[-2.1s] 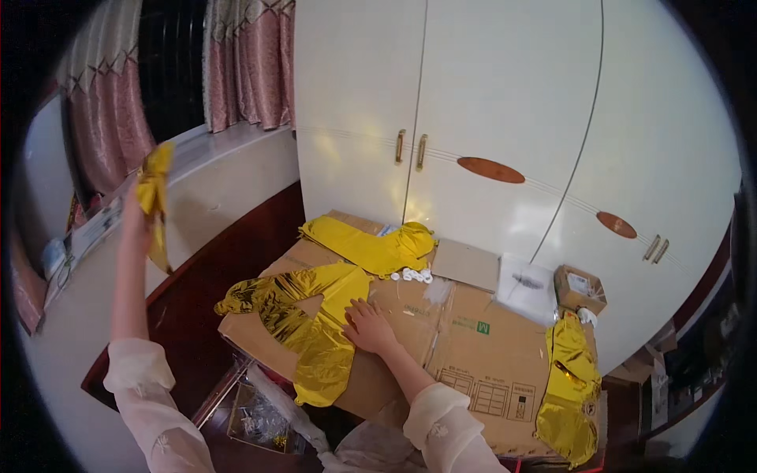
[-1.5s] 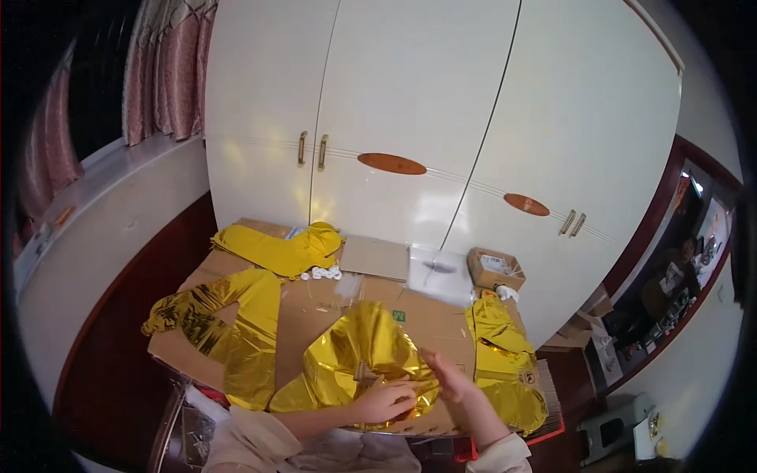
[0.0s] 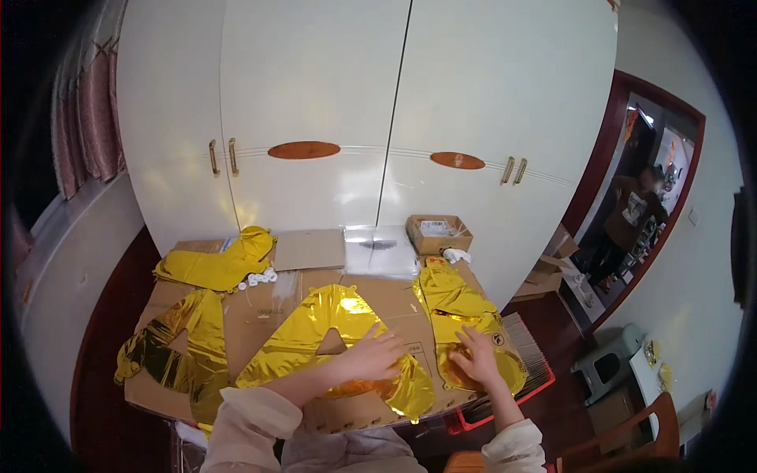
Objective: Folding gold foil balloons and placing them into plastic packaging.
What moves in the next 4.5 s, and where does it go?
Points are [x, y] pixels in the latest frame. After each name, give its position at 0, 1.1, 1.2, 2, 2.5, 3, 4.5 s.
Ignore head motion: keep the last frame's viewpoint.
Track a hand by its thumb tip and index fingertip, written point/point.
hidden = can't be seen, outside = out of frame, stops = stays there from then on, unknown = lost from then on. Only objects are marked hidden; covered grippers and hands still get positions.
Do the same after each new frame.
gold foil letter A balloon: [331, 329] [277, 357] stops
long gold foil letter balloon: [461, 317] [465, 325] [466, 328] [569, 304] [390, 330] [356, 353] [351, 359]
left hand: [397, 374]/[404, 348] [446, 358]/[440, 357] [442, 359]/[437, 358] [460, 372]/[462, 345] [369, 326]/[350, 302] [312, 306]/[305, 298] [336, 349]/[326, 317]
right hand: [452, 355]/[457, 337] [466, 349]/[466, 351] [478, 339]/[477, 341] [600, 282]/[592, 279] [374, 384]/[367, 375] [335, 417]/[334, 401] [402, 364]/[398, 347]

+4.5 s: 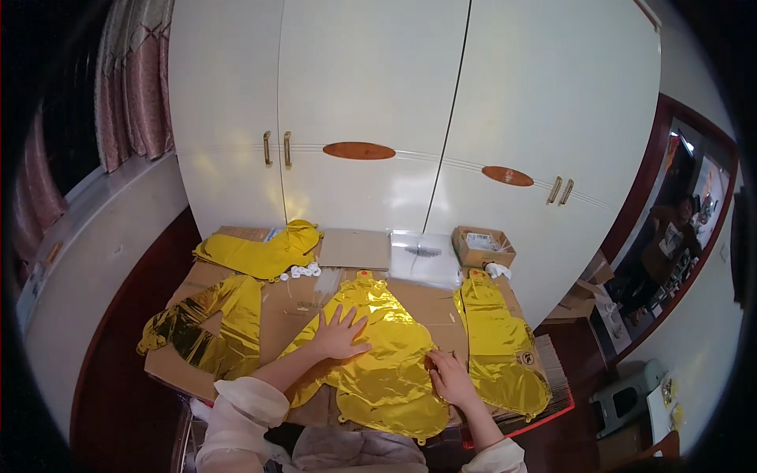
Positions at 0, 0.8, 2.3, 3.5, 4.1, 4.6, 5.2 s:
right hand: [433, 371]/[432, 354] [436, 372]/[436, 356] [277, 271]/[275, 255] [284, 277]/[284, 270] [281, 277]/[283, 269] [272, 254]/[279, 253] [288, 268]/[291, 252]

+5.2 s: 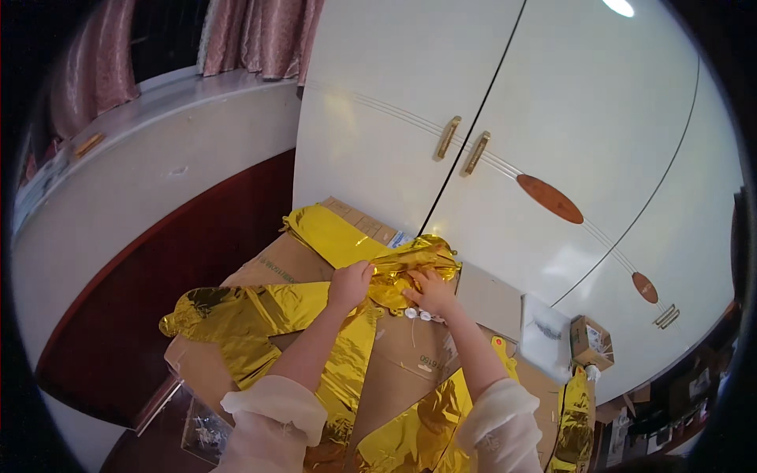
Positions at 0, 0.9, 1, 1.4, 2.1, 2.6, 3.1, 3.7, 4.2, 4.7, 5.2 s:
long curved gold foil letter balloon: [381, 260] [266, 207] [388, 223] [467, 347] [580, 445] [490, 447] [483, 443] [482, 444] [482, 444] [482, 444] [473, 434]
left hand: [372, 266]/[365, 272] [366, 153]/[361, 152] [409, 199]/[391, 202] [510, 298]/[487, 287] [553, 414]/[569, 416] [440, 452]/[449, 446] [427, 449]/[438, 444] [462, 460]/[479, 423] [455, 458]/[475, 425] stops
right hand: [404, 291]/[412, 271] [366, 312]/[414, 252] [341, 354]/[413, 279] [457, 393]/[480, 373] outside outside outside outside outside outside [507, 424]/[523, 411]

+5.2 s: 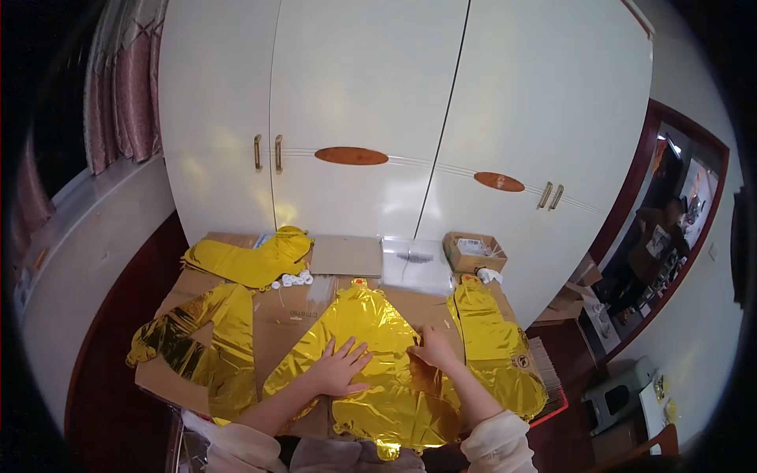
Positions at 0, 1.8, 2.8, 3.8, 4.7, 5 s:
left hand: [367, 387]/[369, 353] [368, 388]/[364, 359] [374, 369]/[375, 362] [385, 369]/[386, 335] stops
right hand: [409, 346]/[420, 330] [394, 366]/[391, 351] [392, 376]/[382, 331] [390, 376]/[384, 325] [395, 359]/[400, 330] [436, 399]/[442, 378]

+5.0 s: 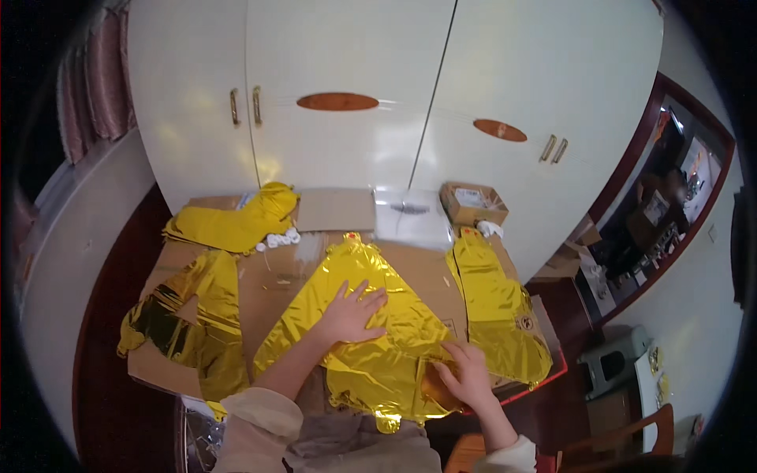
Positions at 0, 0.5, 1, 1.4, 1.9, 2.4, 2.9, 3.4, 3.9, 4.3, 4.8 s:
long gold foil letter balloon: [343, 381] [343, 381] [343, 381] [343, 381] [343, 381] [343, 381] [343, 381] [384, 369] [365, 361] [360, 365] [360, 365]
long curved gold foil letter balloon: [376, 345] [376, 348] [373, 345] [366, 344] [360, 343] [362, 334] stops
right hand: [439, 367]/[445, 344] [444, 418]/[441, 422] [411, 419]/[417, 416] [357, 419]/[355, 409] [380, 407]/[380, 393] [394, 392]/[392, 372] [392, 410]/[392, 359] [445, 410]/[459, 400] [402, 423]/[406, 416] [398, 415]/[397, 404] [396, 392]/[397, 375]

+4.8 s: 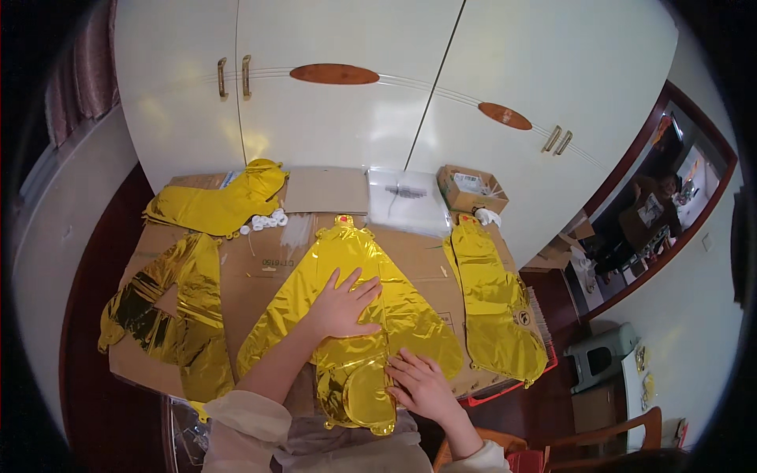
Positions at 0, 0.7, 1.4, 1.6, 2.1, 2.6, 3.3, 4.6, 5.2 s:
gold foil letter A balloon: [293, 302] [293, 302] [293, 302] [293, 302] [293, 302] [293, 302] [293, 302] [300, 305] [312, 301]
right hand: [390, 389]/[390, 370] [390, 397]/[388, 359] [387, 398]/[387, 357] [391, 407]/[387, 376] [402, 416]/[391, 408] [398, 471]/[385, 468] outside [435, 355]/[450, 340] [366, 387]/[360, 371]

